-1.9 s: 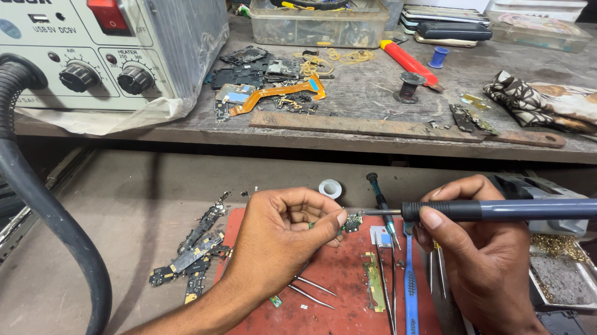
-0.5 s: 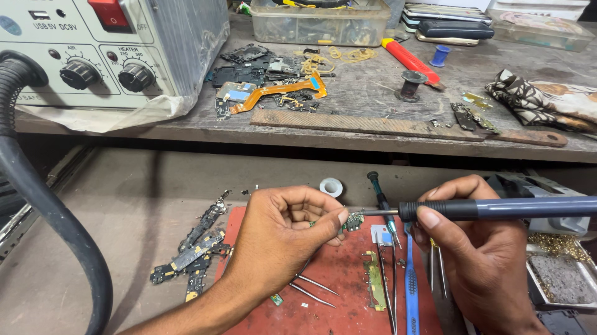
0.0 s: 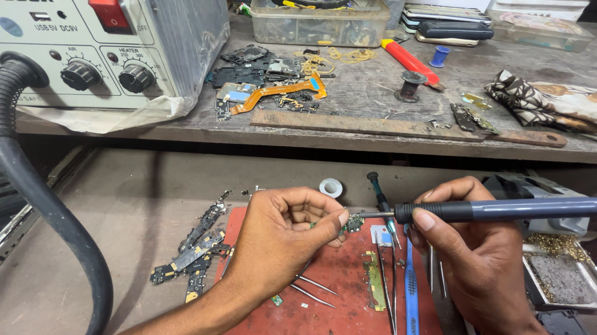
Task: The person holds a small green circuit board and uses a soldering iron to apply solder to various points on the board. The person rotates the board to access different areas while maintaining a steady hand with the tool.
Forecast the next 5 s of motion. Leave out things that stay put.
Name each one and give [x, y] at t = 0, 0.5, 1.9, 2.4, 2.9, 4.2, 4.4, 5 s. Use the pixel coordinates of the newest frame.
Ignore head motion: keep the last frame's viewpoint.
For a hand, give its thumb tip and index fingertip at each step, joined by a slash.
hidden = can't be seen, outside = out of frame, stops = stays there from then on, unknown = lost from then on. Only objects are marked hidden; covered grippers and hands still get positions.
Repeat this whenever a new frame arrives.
blue soldering iron: [479, 210] [483, 210] [484, 210] [479, 210] [480, 210] [487, 210] [487, 210] [492, 208]
right hand: [420, 218]/[430, 205] [426, 216]/[432, 203] [426, 214]/[433, 202] [422, 216]/[431, 204] [423, 215]/[430, 204] [430, 215]/[437, 201] [430, 215]/[437, 201] [434, 208]/[442, 197]

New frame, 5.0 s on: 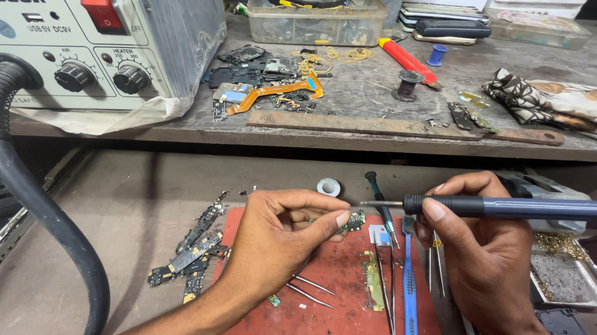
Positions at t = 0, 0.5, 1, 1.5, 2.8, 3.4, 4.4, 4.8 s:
small green circuit board: [349, 221] [351, 225] [358, 235] [358, 236] [357, 238] [351, 234] [357, 234] [341, 223]
blue soldering iron: [489, 207] [473, 215] [449, 232] [449, 231] [451, 231] [449, 231] [448, 229] [472, 222]
left hand: [341, 220]/[347, 209] [343, 218]/[349, 211] [349, 228]/[356, 223] [351, 229]/[355, 227] [353, 227]/[354, 221] [360, 242]/[360, 227] [350, 229]/[356, 228] [344, 223]/[347, 218]
right hand: [431, 207]/[439, 196] [416, 212]/[415, 193] [383, 238]/[381, 198] [383, 236]/[382, 199] [383, 235]/[385, 197] [384, 236]/[386, 200] [382, 235]/[384, 200] [416, 210]/[409, 189]

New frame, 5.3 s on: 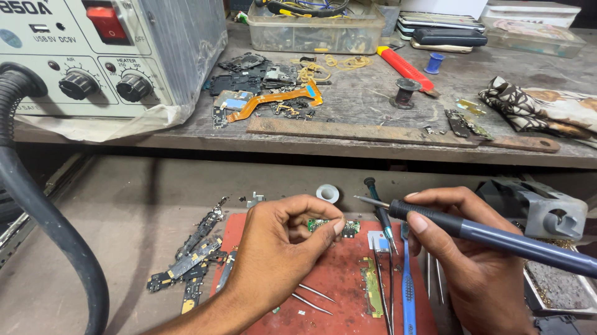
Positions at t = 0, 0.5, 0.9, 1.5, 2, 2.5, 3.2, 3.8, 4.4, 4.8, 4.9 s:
small green circuit board: [336, 227] [332, 229] [336, 234] [335, 244] [335, 244] [334, 247] [335, 251] [336, 244] [336, 236] stops
blue soldering iron: [470, 230] [493, 236] [491, 237] [493, 243] [494, 244] [490, 246] [485, 249] [490, 249] [497, 251] [507, 250] [503, 249]
left hand: [339, 227]/[342, 223] [337, 227]/[338, 222] [338, 231]/[340, 227] [342, 240]/[343, 240] [343, 244]/[343, 241] [341, 248]/[341, 245] [343, 252]/[342, 250] [339, 243]/[340, 241] [339, 235]/[342, 228] stops
right hand: [413, 221]/[412, 203] [433, 223]/[431, 212] [435, 228]/[432, 219] [445, 233]/[448, 237] [447, 238]/[445, 240] [445, 241]/[441, 243] [442, 245]/[439, 249] [444, 242]/[441, 239] [448, 240]/[447, 236] [456, 236]/[453, 234] [451, 235]/[446, 234]

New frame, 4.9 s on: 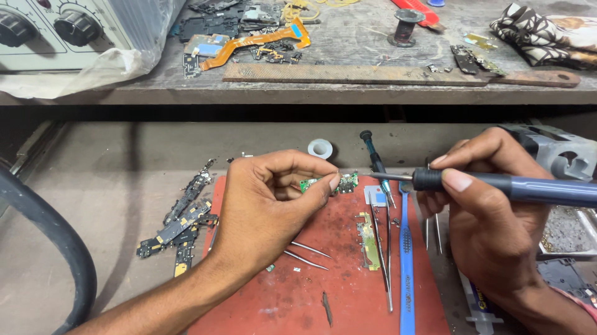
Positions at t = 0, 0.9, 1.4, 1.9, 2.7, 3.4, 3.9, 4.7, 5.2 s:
small green circuit board: [330, 184] [333, 179] [328, 178] [326, 179] [325, 179] [335, 176] [348, 181] [348, 180] [352, 186]
blue soldering iron: [515, 188] [500, 189] [489, 193] [481, 194] [480, 195] [480, 183] [468, 185] stops
left hand: [332, 182]/[335, 174] [332, 180]/[337, 167] [332, 179]/[335, 166] [332, 179]/[338, 166] [332, 180]/[339, 170] [335, 187]/[344, 162] [343, 193]/[336, 130] [344, 199]/[328, 128] [349, 206]/[338, 138]
right hand: [457, 177]/[451, 176] [441, 181]/[438, 167] [425, 185]/[426, 168] [418, 188]/[419, 170] [417, 187]/[418, 170] [431, 162]/[413, 137] [410, 167]/[391, 143] [387, 186]/[388, 152] [388, 189]/[393, 153]

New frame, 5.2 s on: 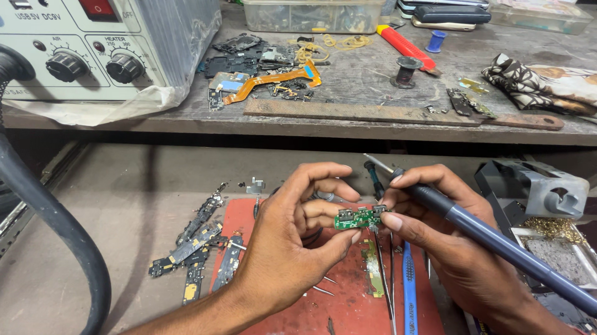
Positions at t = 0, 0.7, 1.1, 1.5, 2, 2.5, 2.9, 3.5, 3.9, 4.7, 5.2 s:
small green circuit board: [360, 218] [361, 212] [359, 212] [357, 210] [359, 210] [360, 210] [358, 212] [357, 213] [357, 217] [358, 218] [340, 201]
blue soldering iron: [463, 220] [463, 217] [462, 220] [457, 221] [460, 221] [463, 223] [460, 221] [460, 221] [460, 222] [460, 219] [509, 245]
left hand: [357, 236]/[348, 173] [356, 239]/[354, 174] [356, 241]/[366, 183] [359, 235]/[362, 184] [356, 224]/[363, 196] [354, 218]/[361, 196] [353, 223]/[360, 193] [355, 224]/[360, 197] [356, 224]/[360, 203] [355, 230]/[365, 206] [342, 215]/[346, 191]
right hand: [393, 222]/[397, 188] [392, 218]/[399, 186] [393, 220]/[399, 190] [387, 227]/[391, 192] [390, 225]/[394, 190] [393, 226]/[398, 191] [394, 221]/[396, 191] [391, 218]/[394, 189] [392, 219]/[395, 190] [393, 216]/[397, 189] [450, 213]/[442, 179]

